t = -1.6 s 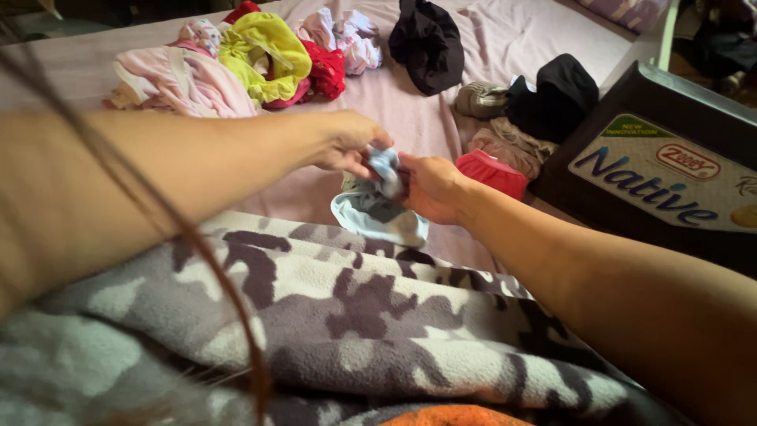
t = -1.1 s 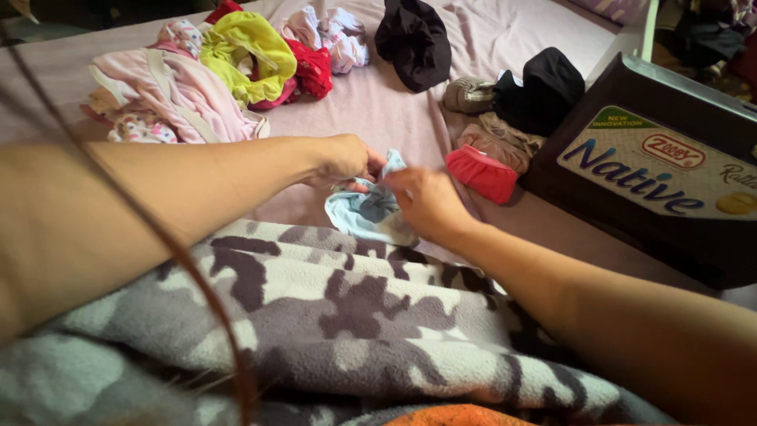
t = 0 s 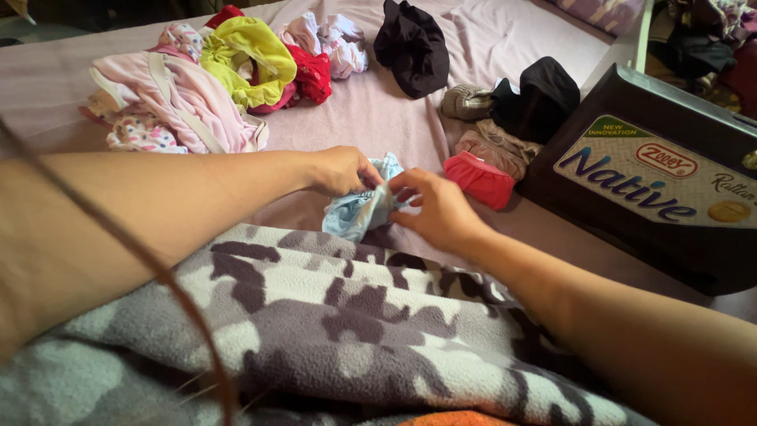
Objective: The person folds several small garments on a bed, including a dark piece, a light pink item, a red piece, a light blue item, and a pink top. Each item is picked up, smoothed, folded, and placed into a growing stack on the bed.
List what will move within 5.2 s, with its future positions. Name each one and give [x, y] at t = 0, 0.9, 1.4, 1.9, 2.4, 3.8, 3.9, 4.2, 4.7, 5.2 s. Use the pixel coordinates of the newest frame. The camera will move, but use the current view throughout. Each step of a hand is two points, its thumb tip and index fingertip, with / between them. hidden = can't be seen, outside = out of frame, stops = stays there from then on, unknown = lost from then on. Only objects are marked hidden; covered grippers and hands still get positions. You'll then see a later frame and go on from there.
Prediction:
light blue underwear: [364, 204] [365, 204] [366, 203] [367, 201] [367, 198] [364, 194] [363, 189] [365, 192] [364, 184] [376, 183]
left hand: [361, 195]/[382, 191] [363, 196]/[382, 191] [364, 196]/[383, 190] [365, 197]/[383, 189] [356, 196]/[380, 190] [363, 193]/[371, 195] [365, 184]/[369, 189] [366, 190]/[363, 179] [367, 173]/[359, 168] [369, 198]/[359, 177]
right hand: [391, 220]/[389, 195] [375, 231]/[376, 221] [368, 233]/[368, 230] [386, 234]/[365, 229] [383, 236]/[365, 225] [377, 208]/[371, 194] [376, 197]/[375, 186] [375, 186]/[377, 177] [376, 208]/[376, 180] [389, 191]/[383, 178]

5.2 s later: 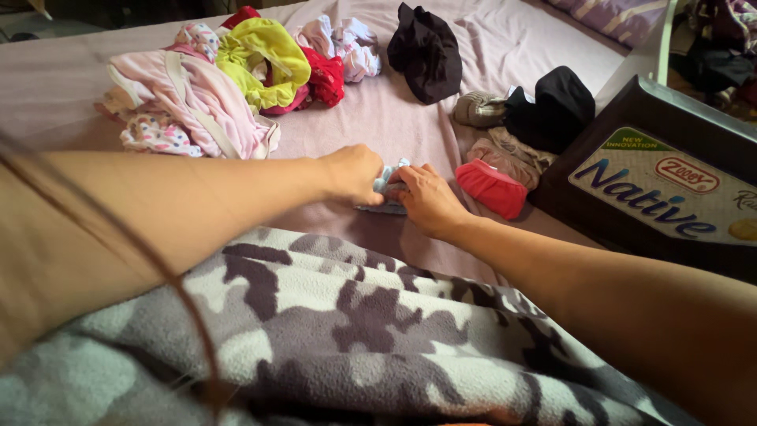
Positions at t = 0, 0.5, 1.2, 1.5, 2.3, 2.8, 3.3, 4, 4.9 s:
light blue underwear: [387, 187] [386, 189] [401, 186] [393, 188] [421, 171] [429, 170] [425, 168] [406, 143] [439, 144]
left hand: [380, 202]/[370, 180] [383, 183]/[371, 189] [393, 188]/[389, 178] [396, 183]/[373, 175] [420, 144]/[435, 154] [425, 137]/[432, 146] [431, 112]/[437, 138] [384, 79]/[395, 111] [439, 111]/[437, 116]
right hand: [400, 196]/[394, 182] [395, 198]/[421, 203] [410, 192]/[404, 193] [420, 184]/[406, 182] [443, 135]/[421, 143] [455, 130]/[434, 145] [437, 128]/[415, 144] [444, 140]/[435, 156] [490, 114]/[465, 137]

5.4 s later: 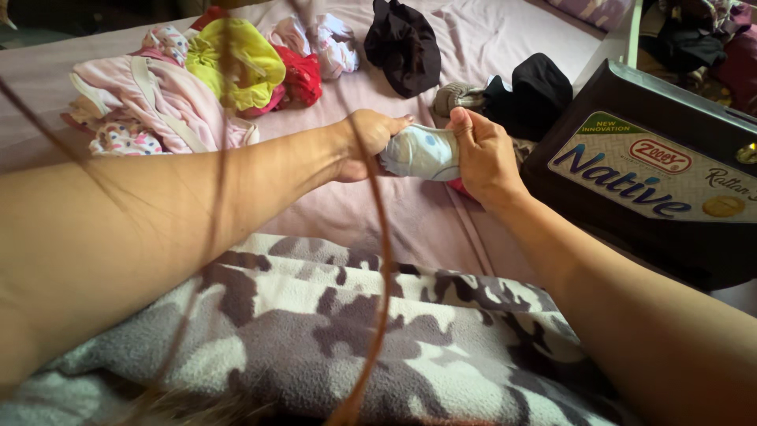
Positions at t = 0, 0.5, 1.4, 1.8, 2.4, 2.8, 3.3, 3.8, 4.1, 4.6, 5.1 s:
light blue underwear: [421, 153] [439, 147] [433, 153] [453, 171] [473, 196] [477, 198] [473, 196] [474, 195] [474, 197] [474, 195] [449, 182]
left hand: [411, 115]/[425, 138] [431, 133]/[431, 136] [428, 114]/[426, 149] [451, 159]/[444, 162] [455, 199]/[456, 185] [452, 194]/[454, 177] [452, 194]/[449, 175] [452, 186]/[452, 180] [453, 191]/[449, 185] [450, 184]/[440, 166] [438, 182]/[425, 162]
right hand: [456, 111]/[451, 137] [477, 102]/[464, 134] [449, 124]/[436, 142] [449, 176]/[444, 176] [476, 223]/[480, 210] [478, 220]/[495, 208] [478, 217]/[493, 202] [484, 205]/[496, 198] [485, 206]/[502, 204] [486, 198]/[508, 195] [463, 217]/[455, 187]

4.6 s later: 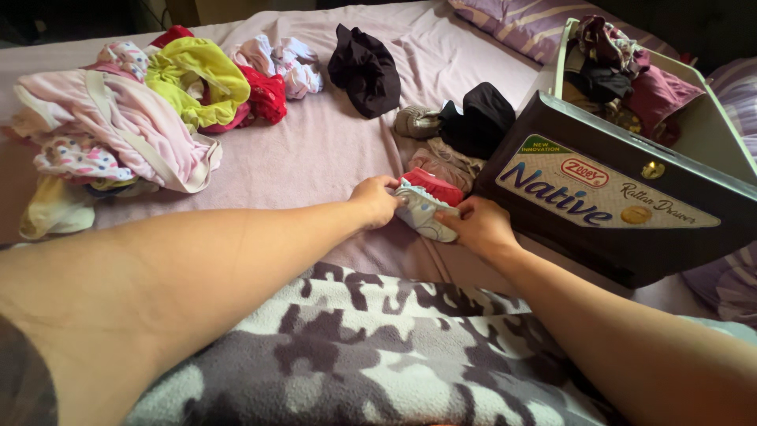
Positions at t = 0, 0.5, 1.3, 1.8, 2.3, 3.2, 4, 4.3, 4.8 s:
light blue underwear: [427, 213] [403, 201] [423, 208] [461, 185] stops
light pink underwear: [116, 124] [116, 124] [165, 148] [334, 154] [350, 165] [352, 191] [361, 138] [366, 199] [374, 203]
left hand: [406, 203]/[397, 185] [396, 201]/[384, 182] [141, 114]/[111, 85] [357, 68]/[391, 20] [346, 74]/[363, 51] [356, 114]/[358, 124] [279, 129]/[289, 124] [247, 136]/[255, 134] [308, 255]/[310, 235]
right hand: [439, 216]/[459, 213] [417, 234]/[408, 206] [401, 226]/[395, 197] [359, 153]/[381, 105] [386, 103]/[409, 66] [417, 192]/[416, 160] [481, 46]/[469, 45] [452, 125]/[453, 129] [473, 177]/[479, 164]

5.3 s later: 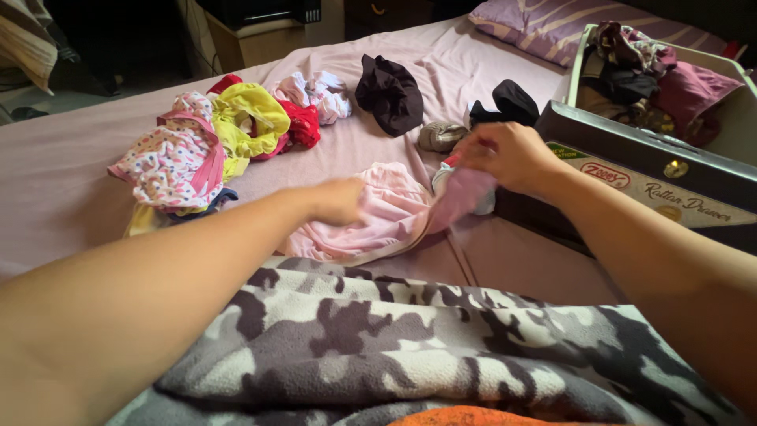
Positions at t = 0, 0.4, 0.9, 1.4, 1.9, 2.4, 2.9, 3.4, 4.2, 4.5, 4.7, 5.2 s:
light pink underwear: [381, 217] [371, 172] [374, 168] [362, 95] [360, 222] [367, 220] [366, 200] [371, 199] [367, 201] stops
left hand: [373, 225]/[363, 197] [384, 68]/[397, 86] outside [219, 19]/[218, 26] [268, 227]/[250, 214] [288, 266]/[287, 261] [281, 191]/[281, 191] [359, 256]/[372, 210] [278, 241]/[317, 209] [288, 198]/[278, 201] [279, 196]/[273, 197] [296, 227]/[302, 207]
right hand: [464, 164]/[462, 155] [383, 181]/[409, 166] [388, 192]/[383, 200] [491, 75]/[492, 69] [470, 279]/[461, 256] [471, 266]/[474, 263] [473, 205]/[479, 191] [421, 262]/[414, 215] [459, 237]/[426, 215] [453, 218]/[454, 208] [455, 212]/[456, 205] [436, 245]/[420, 219]

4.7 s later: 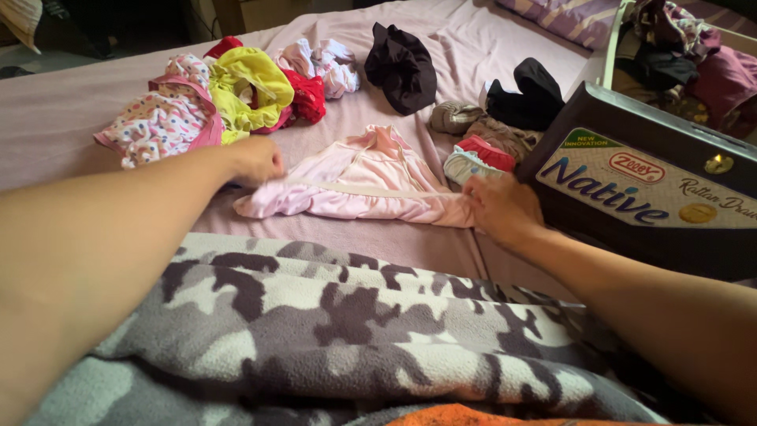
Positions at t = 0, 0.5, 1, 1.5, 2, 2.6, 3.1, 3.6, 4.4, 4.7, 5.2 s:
light pink underwear: [367, 183] [369, 181] [376, 185] [381, 201] [382, 207] [393, 196] [387, 212] [382, 211] [390, 201] [387, 201] [377, 212]
left hand: [281, 175]/[275, 175] [299, 208]/[306, 188] [272, 177]/[274, 181] [279, 164]/[282, 174] [313, 187]/[313, 179] [372, 212]/[373, 218] [316, 206]/[300, 204] [270, 192]/[265, 193] [431, 269]/[444, 248] [433, 270]/[445, 247] [308, 181]/[298, 185]
right hand: [468, 200]/[469, 192] [445, 233]/[430, 205] [473, 197]/[466, 191] [495, 182]/[489, 193] [470, 206]/[489, 178] [412, 217]/[403, 223] [459, 211]/[456, 198] [490, 212]/[501, 222] [507, 200]/[509, 208] [487, 200]/[491, 195] [400, 182]/[398, 169]

